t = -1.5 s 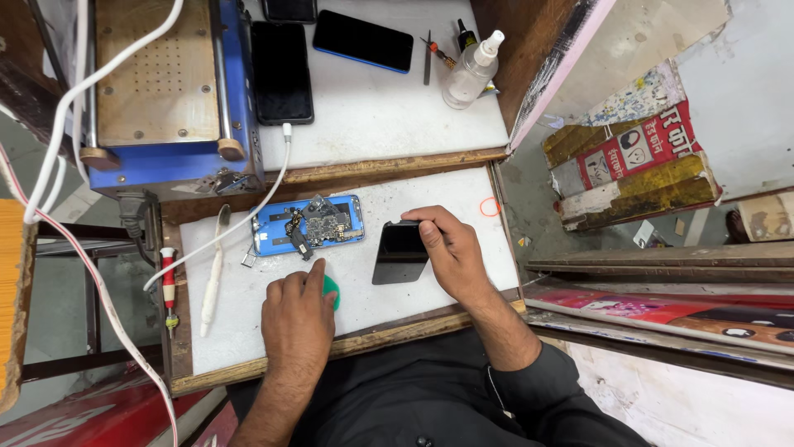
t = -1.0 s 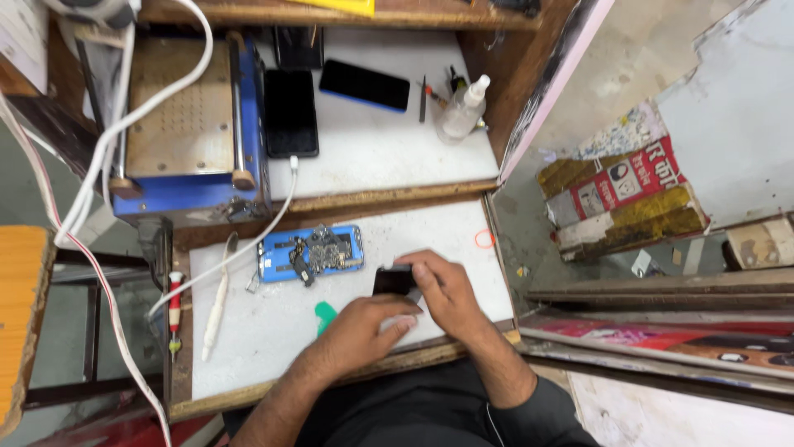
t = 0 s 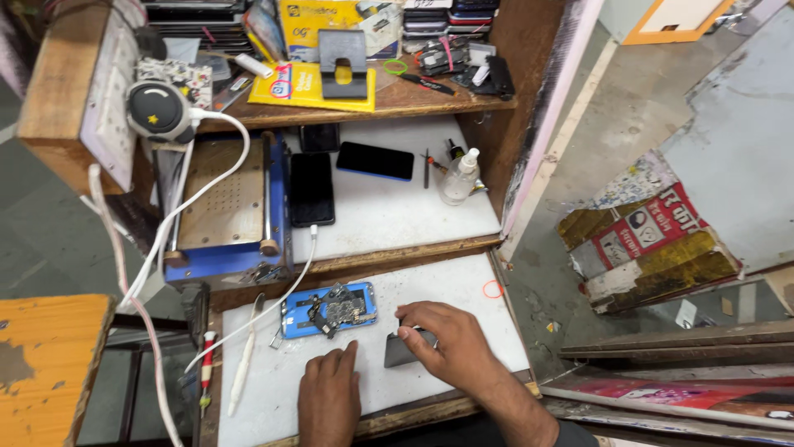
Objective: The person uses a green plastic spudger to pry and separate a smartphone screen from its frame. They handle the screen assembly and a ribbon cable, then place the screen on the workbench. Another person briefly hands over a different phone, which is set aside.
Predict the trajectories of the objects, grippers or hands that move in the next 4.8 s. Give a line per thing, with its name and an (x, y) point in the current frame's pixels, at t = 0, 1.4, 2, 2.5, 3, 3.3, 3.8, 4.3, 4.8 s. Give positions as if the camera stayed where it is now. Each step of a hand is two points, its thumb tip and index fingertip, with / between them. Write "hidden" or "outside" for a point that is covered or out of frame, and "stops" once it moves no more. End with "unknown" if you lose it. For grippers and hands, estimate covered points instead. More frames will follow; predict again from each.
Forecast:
black phone screen with ribbon cable: (403, 349) (416, 339) stops
left hand: (357, 379)/(352, 339) (398, 345)/(395, 338) (386, 346)/(387, 353) (386, 352)/(384, 348) (391, 346)/(388, 340) (396, 345)/(393, 340) stops
right hand: (395, 329)/(401, 323) (421, 310)/(418, 307) (424, 311)/(422, 310) (426, 313)/(424, 313) (426, 312)/(423, 312) (427, 312)/(425, 312) (427, 312)/(425, 313) (427, 314)/(425, 310) (426, 319)/(420, 313)

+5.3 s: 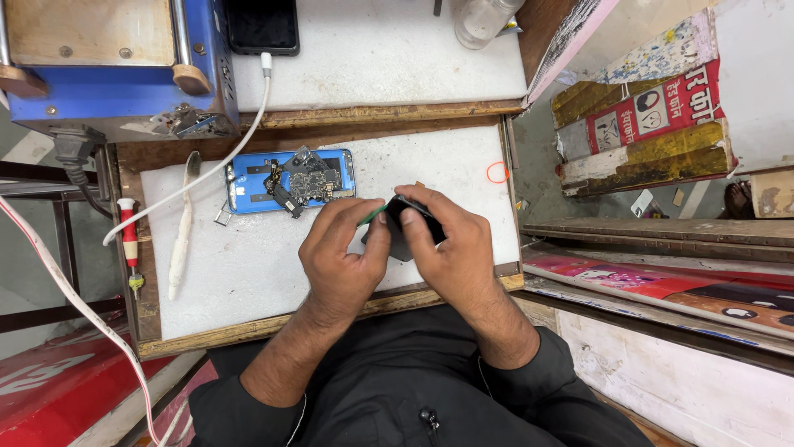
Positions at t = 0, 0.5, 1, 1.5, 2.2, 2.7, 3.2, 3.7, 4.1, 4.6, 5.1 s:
black phone screen with ribbon cable: (401, 226) (405, 227) (403, 228) (398, 229) (390, 240) (386, 231) (385, 232) (391, 225) (374, 197) (375, 200) (382, 206)
green plastic pry pick: (372, 216) (383, 218) (383, 223) (375, 231) (380, 228) (353, 221) (358, 222) (368, 225) (353, 211) (350, 212) (363, 218)
left hand: (379, 217)/(376, 203) (390, 212)/(383, 197) (388, 212)/(383, 195) (380, 216)/(377, 198) (371, 217)/(376, 192) (369, 217)/(362, 202) (363, 221)/(358, 202) (368, 217)/(364, 199) (358, 206)/(355, 194) (350, 204)/(358, 190) (358, 212)/(371, 190)
right hand: (409, 211)/(403, 186) (408, 218)/(400, 185) (407, 219)/(399, 187) (410, 216)/(396, 188) (398, 218)/(385, 189) (403, 215)/(384, 202) (399, 206)/(380, 193) (402, 202)/(387, 193) (399, 203)/(387, 188) (390, 210)/(382, 192) (395, 206)/(387, 188)

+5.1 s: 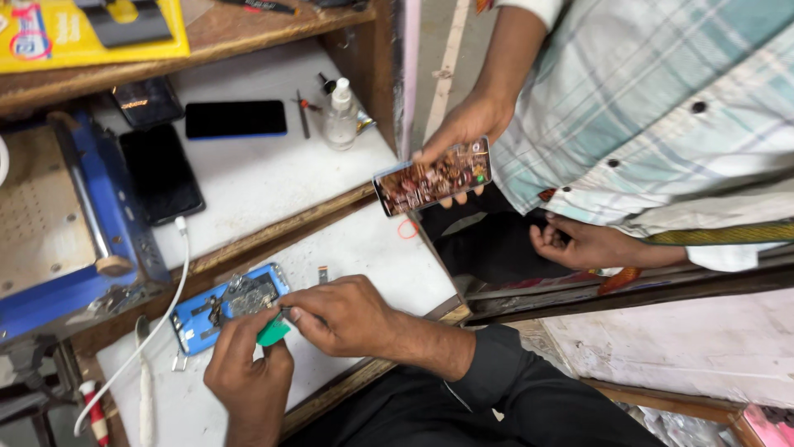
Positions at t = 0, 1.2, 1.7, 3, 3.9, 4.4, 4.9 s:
black phone screen with ribbon cable: (284, 315) (298, 321) (286, 317) (302, 337) (299, 342) (284, 357) (291, 357)
green plastic pry pick: (273, 332) (279, 340) (272, 341) (279, 355) (300, 363) (284, 385) (267, 398)
left hand: (268, 328)/(268, 306) (286, 329)/(279, 322) (283, 324)/(275, 317) (286, 337)/(279, 331) (276, 358)/(282, 336) (257, 389)/(265, 359) (262, 390)/(261, 365)
right hand: (293, 312)/(283, 298) (304, 306)/(293, 297) (295, 316)/(285, 302) (306, 326)/(294, 317) (300, 336)/(289, 327) (277, 344)/(267, 336) (277, 379)/(283, 338)

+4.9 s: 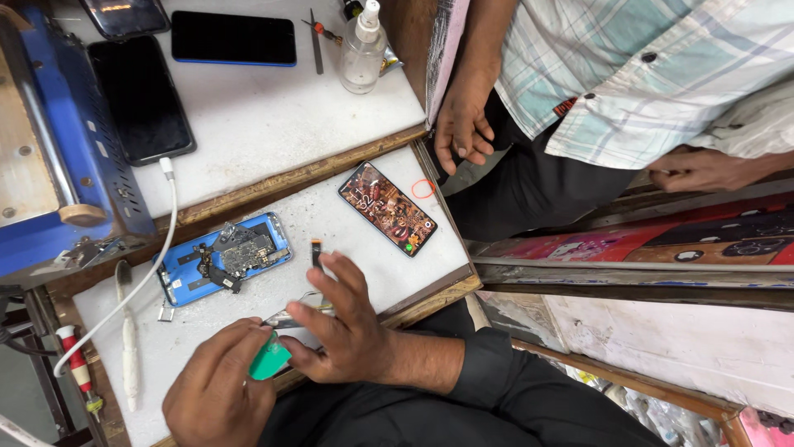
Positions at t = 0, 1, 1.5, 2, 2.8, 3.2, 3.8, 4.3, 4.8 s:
black phone screen with ribbon cable: (295, 318) (309, 285) (315, 281) (322, 278) (317, 278) (318, 276) (305, 288) (308, 290) (308, 279)
green plastic pry pick: (268, 359) (283, 297) (283, 283) (283, 281) (283, 283) (283, 297) (281, 308) (276, 315) (294, 321)
left hand: (263, 349)/(262, 325) (276, 310)/(275, 295) (279, 300)/(277, 283) (282, 298)/(278, 282) (281, 297)/(276, 280) (283, 303)/(280, 286) (280, 304)/(268, 294) (282, 293)/(275, 290) (303, 295)/(292, 292)
right hand: (279, 339)/(288, 299) (287, 314)/(316, 290) (290, 305)/(304, 294) (290, 301)/(307, 289) (289, 297)/(296, 294) (289, 300)/(308, 289) (286, 299)/(299, 262) (300, 297)/(303, 258) (317, 290)/(311, 251)

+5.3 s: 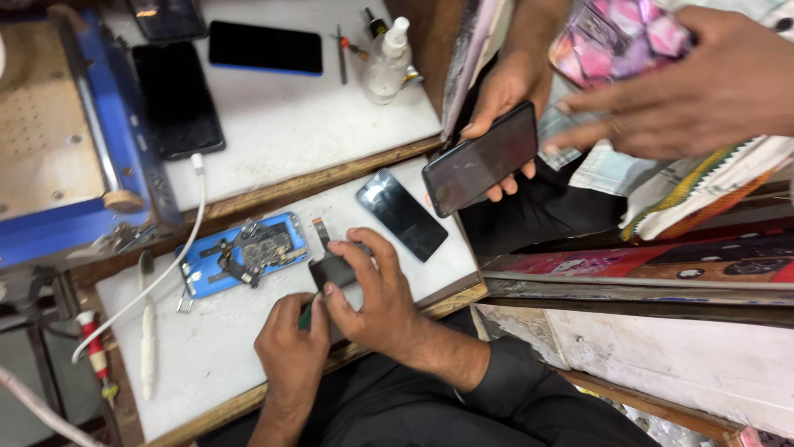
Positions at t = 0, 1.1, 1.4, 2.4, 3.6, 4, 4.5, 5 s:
black phone screen with ribbon cable: (333, 276) (336, 282) (339, 281) (345, 300) (324, 295) (312, 289) stops
green plastic pry pick: (305, 318) (296, 309) (301, 313) hidden hidden hidden (279, 301) (295, 281)
dark blue smartphone with cracked screen: (480, 159) (480, 159) (485, 147) (395, 176) (306, 117) stops
left hand: (318, 299)/(310, 299) (316, 298)/(305, 286) (321, 301)/(312, 289) (331, 319)/(322, 307) (294, 302)/(295, 279) (289, 303)/(279, 294) (291, 289)/(281, 282) (297, 286)/(287, 278)
right hand: (333, 285)/(339, 242) (376, 283)/(387, 264) (468, 178)/(524, 122) (408, 210)/(418, 180) (315, 299)/(304, 274) (301, 297)/(290, 262) (296, 291)/(289, 255) (292, 284)/(292, 265)

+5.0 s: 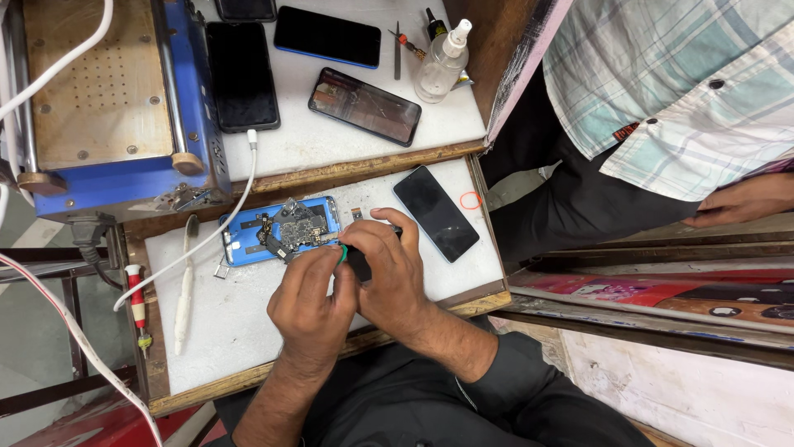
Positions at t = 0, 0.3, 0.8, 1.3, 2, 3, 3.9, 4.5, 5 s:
black phone screen with ribbon cable: (357, 262) (359, 264) (374, 271) (369, 274) (383, 272) (402, 247) (396, 250) (365, 265) (357, 262)
green plastic pry pick: (341, 255) (336, 259) (344, 276) (346, 287) (371, 281) (368, 260) (358, 265) (335, 274) (329, 269)
left hand: (341, 260)/(335, 250) (340, 257)/(336, 247) (347, 278)/(347, 267) (346, 289)/(346, 279) (368, 282)/(369, 272) (393, 252)/(388, 244) (356, 270)/(353, 263) (350, 267)/(335, 266) (335, 266)/(331, 253)
right hand: (336, 257)/(344, 236) (338, 259)/(348, 241) (366, 279)/(376, 262) (362, 291)/(365, 278) (402, 275)/(388, 268) (413, 251)/(407, 245) (431, 239)/(433, 224) (385, 256)/(372, 250) (372, 255)/(366, 237)

